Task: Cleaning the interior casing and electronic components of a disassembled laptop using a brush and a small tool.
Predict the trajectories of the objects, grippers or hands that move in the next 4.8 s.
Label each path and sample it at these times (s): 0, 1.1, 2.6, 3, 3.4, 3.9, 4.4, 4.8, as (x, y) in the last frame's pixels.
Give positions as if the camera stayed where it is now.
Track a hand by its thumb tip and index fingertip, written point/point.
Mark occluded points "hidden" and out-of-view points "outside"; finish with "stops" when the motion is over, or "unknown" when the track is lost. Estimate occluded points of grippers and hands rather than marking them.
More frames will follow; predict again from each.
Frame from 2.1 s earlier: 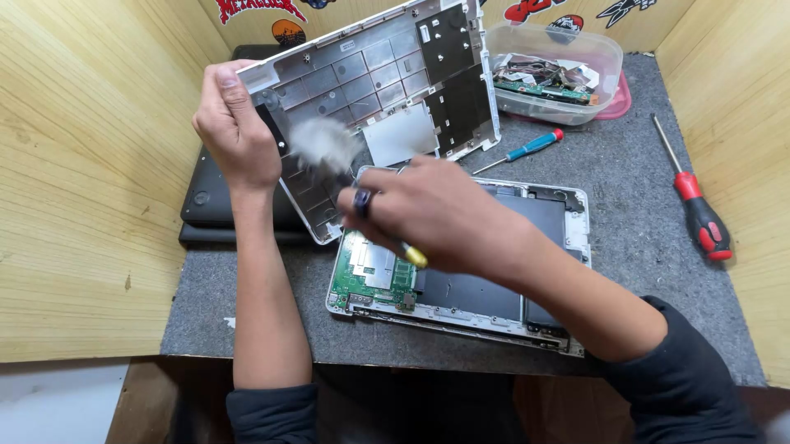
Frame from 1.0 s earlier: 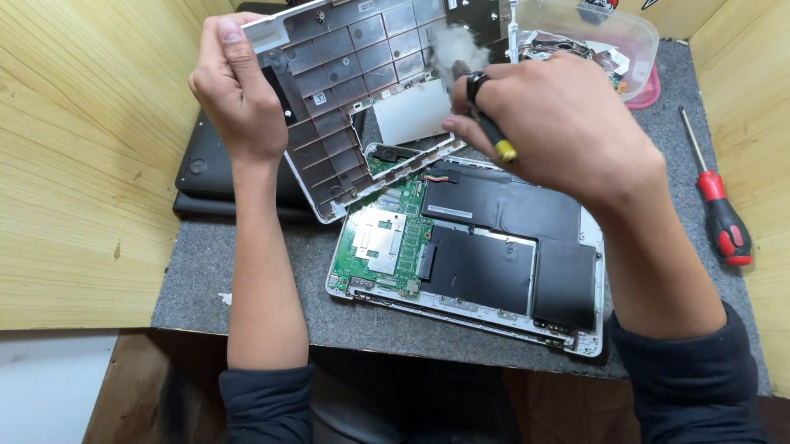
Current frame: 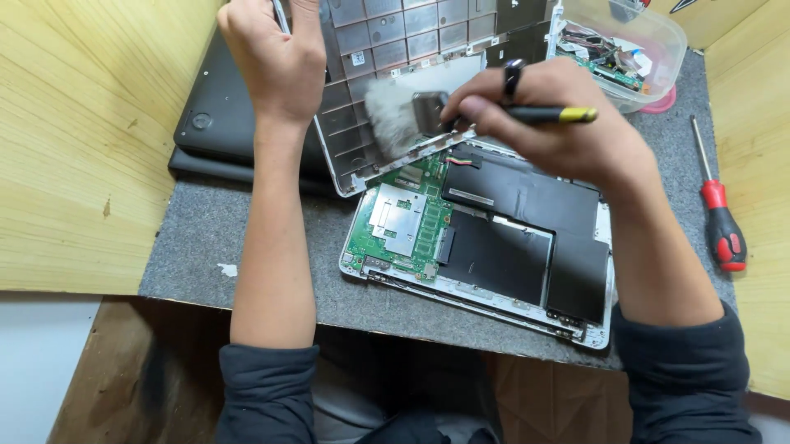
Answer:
brush with black and yellow handle: (469, 113) (550, 19) (602, 2) (380, 159) (579, 23) (574, 52) (554, 52) (545, 31)
left hand: outside/(294, 37) outside outside outside outside outside/(280, 48) outside/(286, 51) outside/(288, 36)
right hand: (466, 109)/(452, 112) outside/(556, 16) outside (365, 188)/(372, 166) (584, 1)/(576, 31) (558, 27)/(575, 28) (535, 44)/(557, 21) (539, 42)/(557, 23)

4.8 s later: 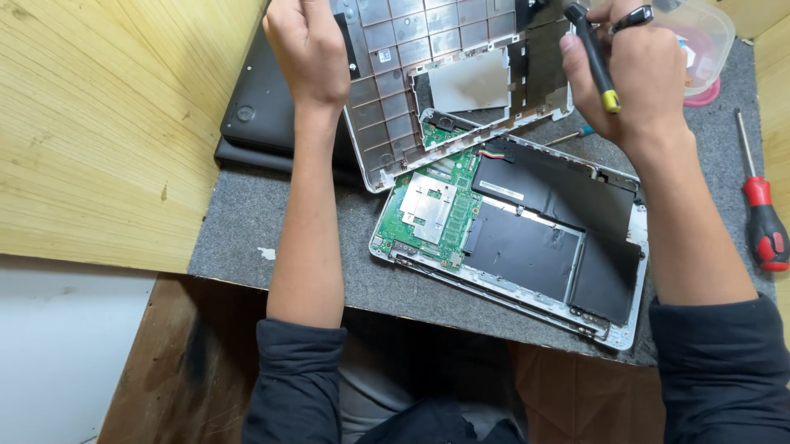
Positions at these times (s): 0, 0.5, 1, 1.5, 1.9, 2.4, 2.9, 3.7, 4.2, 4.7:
silver laptop casing panel: (451, 62) (449, 54) (465, 50) (474, 43) (481, 47) (469, 46) (474, 40) (470, 50) (473, 52) (481, 51)
brush with black and yellow handle: (583, 31) (530, 57) (439, 155) outside (479, 99) (562, 57) (583, 55) (605, 47) (613, 46) (661, 22)
left hand: outside/(330, 33) outside outside outside outside outside outside outside outside (349, 10)/outside
right hand: (576, 42)/(596, 23) (531, 62)/(536, 59) (430, 184)/(443, 158) outside/(658, 29) (468, 107)/(504, 126) (563, 38)/(591, 78) (582, 32)/(608, 52) (606, 22)/(622, 44) (606, 13)/(620, 51) outside/(700, 59)

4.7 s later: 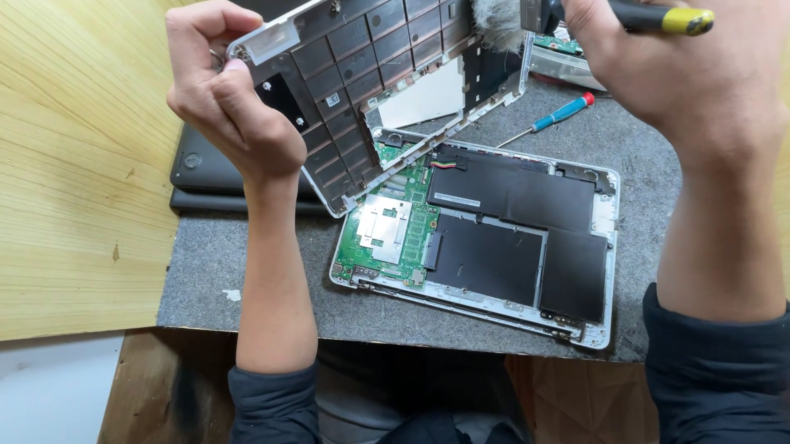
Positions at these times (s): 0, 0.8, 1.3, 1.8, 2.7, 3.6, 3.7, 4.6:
silver laptop casing panel: (389, 80) (379, 36) (330, 15) outside outside outside outside outside
brush with black and yellow handle: (580, 12) (589, 14) (550, 23) (541, 7) (383, 121) (460, 28) (496, 8) (398, 136)
left hand: (236, 67)/(257, 23) (259, 48)/(272, 6) (197, 27)/(229, 53) (229, 27)/(264, 64) (226, 31)/(269, 51) (196, 46)/(246, 36) (198, 42)/(245, 35) (181, 37)/outside
right hand: outside/(626, 43) outside/(620, 37) outside/(568, 25) outside (367, 144)/(410, 140) (464, 37)/(484, 58) (496, 4)/(512, 27) (386, 122)/(420, 151)

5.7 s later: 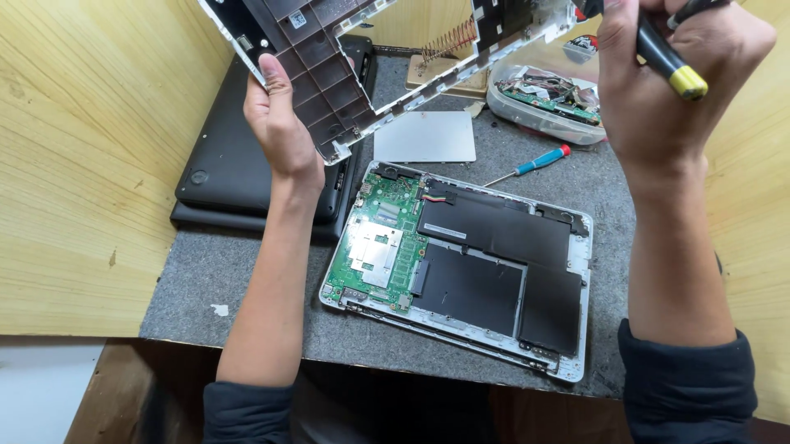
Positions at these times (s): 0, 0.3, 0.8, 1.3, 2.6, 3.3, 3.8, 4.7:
silver laptop casing panel: (370, 25) (421, 34) (410, 33) (460, 69) (382, 53) (376, 64) (370, 69) (358, 71)
brush with black and yellow handle: (623, 19) (666, 30) (715, 36) (450, 84) (471, 105) (501, 102) (502, 106) (466, 133)
left hand: (265, 63)/(298, 72) (296, 65)/(318, 96) (273, 66)/(294, 96) (333, 80)/(344, 114) (267, 73)/(303, 74) (253, 72)/(281, 97) (252, 68)/(277, 94) (245, 72)/(277, 94)
right hand: outside/(632, 27) outside/(671, 20) outside (445, 100)/(456, 100) (461, 126)/(482, 120) (502, 113)/(507, 114) (499, 116)/(506, 118) (472, 138)/(482, 152)

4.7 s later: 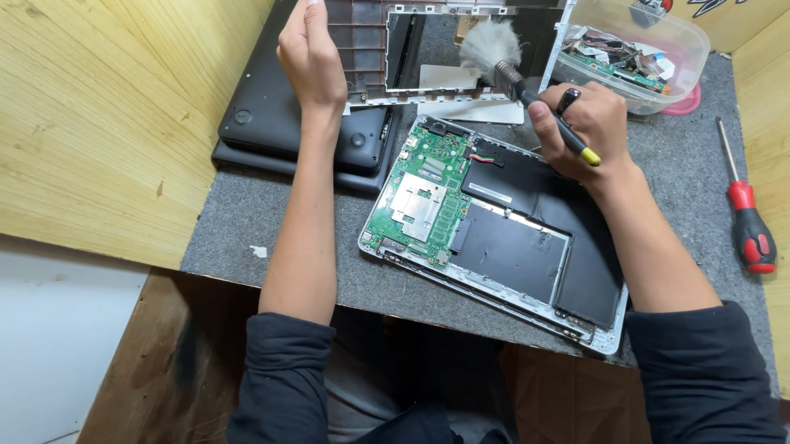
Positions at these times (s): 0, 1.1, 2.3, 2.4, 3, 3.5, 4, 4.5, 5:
silver laptop casing panel: (426, 15) (425, 17) (416, 26) (414, 30) (414, 37) (425, 45) (395, 45) (431, 46) (429, 47)
brush with black and yellow handle: (528, 96) (529, 92) (556, 83) (566, 78) (571, 70) (590, 76) (600, 76) (593, 66) (588, 69)
left hand: (310, 4)/(336, 33) (323, 10)/(348, 19) outside/(338, 13) outside/(334, 26) outside/(336, 38) (306, 4)/(330, 42) (297, 15)/(332, 3) (347, 19)/(376, 8) (355, 29)/(383, 28)
right hand: (535, 101)/(540, 119) (536, 100)/(551, 117) (563, 87)/(574, 104) (569, 79)/(580, 92) (554, 73)/(568, 67) (561, 75)/(591, 49) (574, 68)/(599, 45) (571, 69)/(597, 54) (567, 72)/(592, 54)

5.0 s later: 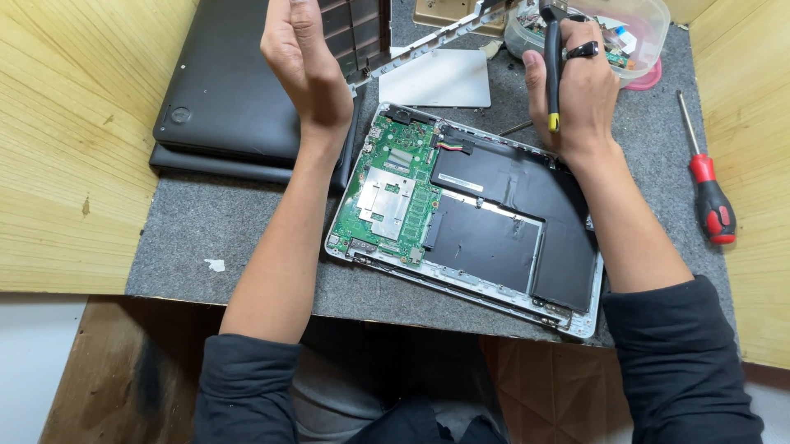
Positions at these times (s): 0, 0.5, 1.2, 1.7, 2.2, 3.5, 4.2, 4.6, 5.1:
silver laptop casing panel: (385, 27) (387, 31) (410, 39) (412, 41) (412, 40) (421, 45) stops
brush with black and yellow handle: (553, 47) (559, 51) (503, 72) (484, 90) (536, 72) (480, 90) stops
left hand: (298, 7)/(332, 6) (296, 7)/outside (305, 0)/outside (299, 2)/outside (299, 5)/(337, 17) (310, 6)/(333, 36) (307, 11)/(327, 36) (309, 16)/(328, 34) (310, 18)/(326, 34)
right hand: (532, 51)/(556, 31) (538, 51)/(556, 32) (497, 88)/(503, 71) (489, 98)/(483, 99) (554, 83)/(539, 76) (481, 122)/(489, 87) (484, 116)/(487, 88) stops

